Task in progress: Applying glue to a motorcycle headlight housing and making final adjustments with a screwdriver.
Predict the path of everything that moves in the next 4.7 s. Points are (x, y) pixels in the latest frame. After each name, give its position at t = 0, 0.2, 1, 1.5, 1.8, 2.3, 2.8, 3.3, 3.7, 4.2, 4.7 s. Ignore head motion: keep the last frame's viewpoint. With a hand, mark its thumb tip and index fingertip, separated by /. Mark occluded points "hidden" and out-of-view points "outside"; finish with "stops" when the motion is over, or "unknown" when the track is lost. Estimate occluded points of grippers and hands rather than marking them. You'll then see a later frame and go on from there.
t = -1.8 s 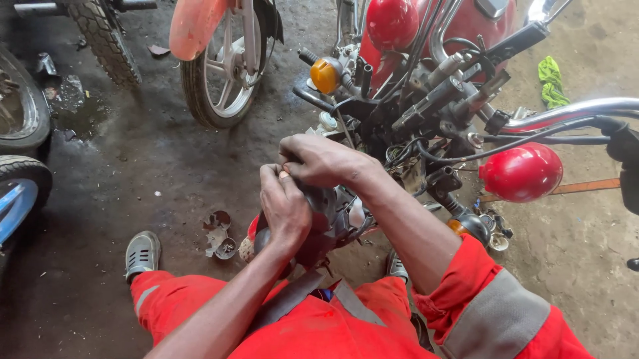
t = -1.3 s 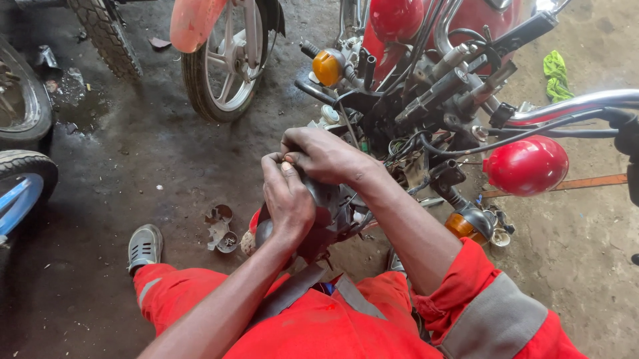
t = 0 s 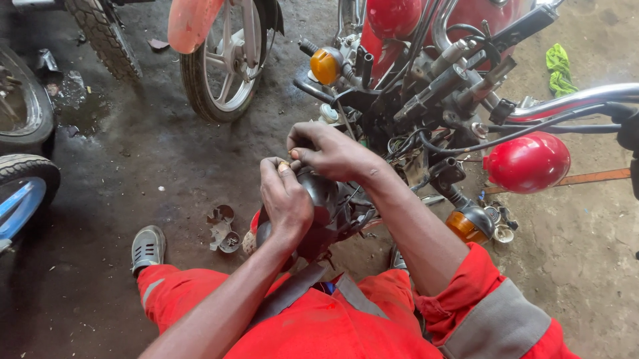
right hand: (291, 154)/(289, 154) (306, 134)/(300, 129) (344, 191)/(341, 185) (341, 191)/(337, 183) (340, 192)/(332, 185) (337, 190)/(333, 187) (353, 214)/(336, 195) (355, 206)/(344, 187) (346, 216)/(329, 192) (352, 202)/(333, 186) (351, 206)/(333, 189)

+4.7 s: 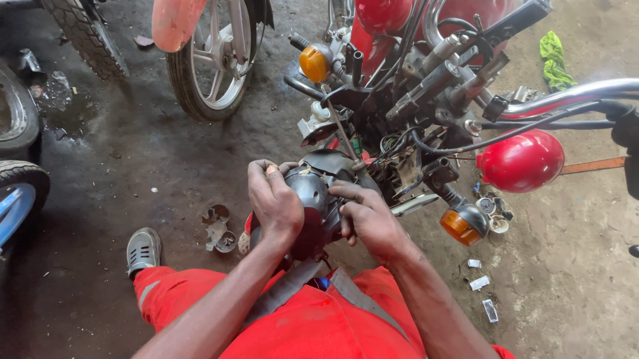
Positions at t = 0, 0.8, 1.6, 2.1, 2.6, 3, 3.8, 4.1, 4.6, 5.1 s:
right hand: (345, 208)/(327, 190) (331, 190)/(330, 184) (335, 195)/(331, 181) (332, 194)/(331, 193) (339, 194)/(330, 183) (333, 190)/(331, 189) (344, 184)/(332, 169) (368, 251)/(371, 258) (351, 235)/(361, 230) (354, 234)/(358, 235)

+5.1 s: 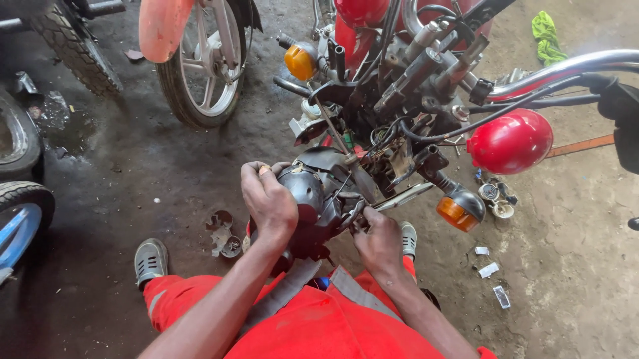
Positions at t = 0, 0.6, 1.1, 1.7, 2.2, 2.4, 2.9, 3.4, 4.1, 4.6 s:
small white glue bottle: hidden (356, 259) (346, 213) (342, 196) (336, 188) (335, 186) (334, 184) (336, 186) stops
right hand: (354, 228)/(358, 228) (351, 259)/(356, 261) (337, 217)/(337, 198) (340, 196)/(337, 182) (334, 189)/(332, 177) (333, 187)/(330, 175) (332, 184)/(330, 173) (334, 187)/(333, 176) (337, 190)/(334, 180) (338, 192)/(336, 180)

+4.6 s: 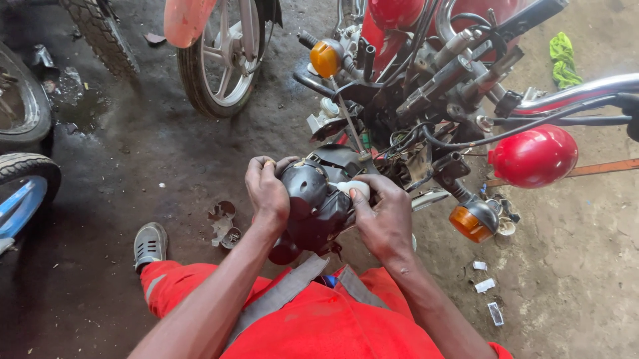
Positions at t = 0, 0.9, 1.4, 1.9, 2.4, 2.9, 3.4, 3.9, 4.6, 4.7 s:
small white glue bottle: (354, 189) (352, 185) (352, 190) (350, 186) (360, 184) (361, 225) (361, 222) (348, 226) (358, 222) (358, 222)
left hand: (271, 164)/(280, 166) (269, 168)/(279, 168) (271, 167)/(280, 168) (270, 166)/(279, 167) (269, 167)/(278, 167) (268, 169)/(273, 169) (267, 168)/(274, 169) (263, 169)/(267, 168) (245, 169)/(245, 168) (243, 167)/(243, 168)
right hand: (354, 191)/(353, 179) (351, 185)/(349, 174) (351, 191)/(350, 179) (350, 185)/(348, 174) (361, 187)/(359, 176) (365, 233)/(357, 218) (335, 215)/(360, 225) (323, 232)/(348, 202) (330, 228)/(352, 212) (329, 229)/(351, 209)

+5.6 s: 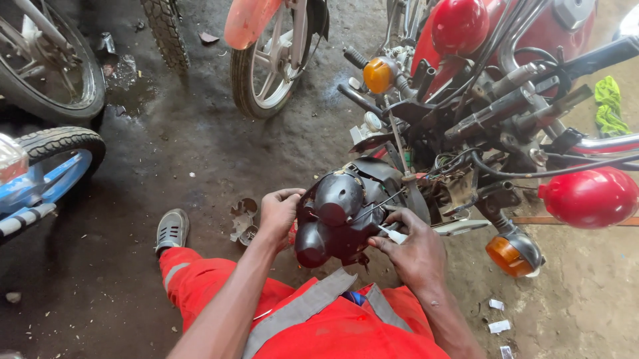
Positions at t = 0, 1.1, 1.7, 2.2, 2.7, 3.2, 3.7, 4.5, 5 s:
black plastic headlight housing: (337, 215) (336, 215) (351, 228) (349, 228) (351, 231) (349, 239) (350, 244) (347, 242) (342, 238)
small white glue bottle: (395, 236) (412, 239) (411, 244) (392, 231) (413, 192) (388, 192) (391, 195) (389, 200) (378, 190)
left hand: (300, 199)/(307, 193) (321, 172)/(322, 180) (352, 188)/(340, 200) (344, 185)/(336, 197) (339, 196)/(335, 197) (341, 202)/(335, 204) (343, 213)/(337, 204) (345, 209)/(340, 203) (330, 213)/(331, 196)
right hand: (367, 241)/(387, 226) (397, 229)/(399, 210) (377, 237)/(397, 202) (357, 231)/(380, 190) (388, 189)/(380, 186) (362, 198)/(370, 186) (351, 211)/(369, 192) (377, 185)/(374, 192) (362, 183)/(362, 179)

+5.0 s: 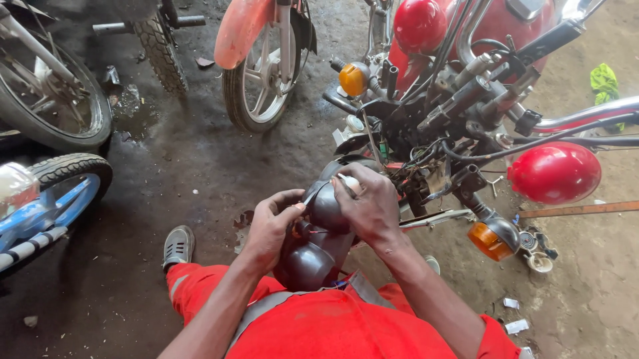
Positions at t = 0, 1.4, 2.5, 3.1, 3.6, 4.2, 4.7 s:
small white glue bottle: (350, 184) (330, 181) (328, 179) (350, 168) (327, 187) (335, 178) (342, 170)
left hand: (306, 209)/(309, 194) (306, 193)/(307, 187) (302, 192)/(306, 190) (306, 189)/(308, 189) (311, 193)/(311, 188) (306, 195)/(306, 192) (301, 194)/(301, 191)
right hand: (335, 179)/(335, 175) (305, 193)/(306, 187) (310, 188)/(310, 188) (335, 180)/(335, 178) (314, 197)/(326, 200) (334, 155)/(340, 167) (331, 173)/(325, 172)

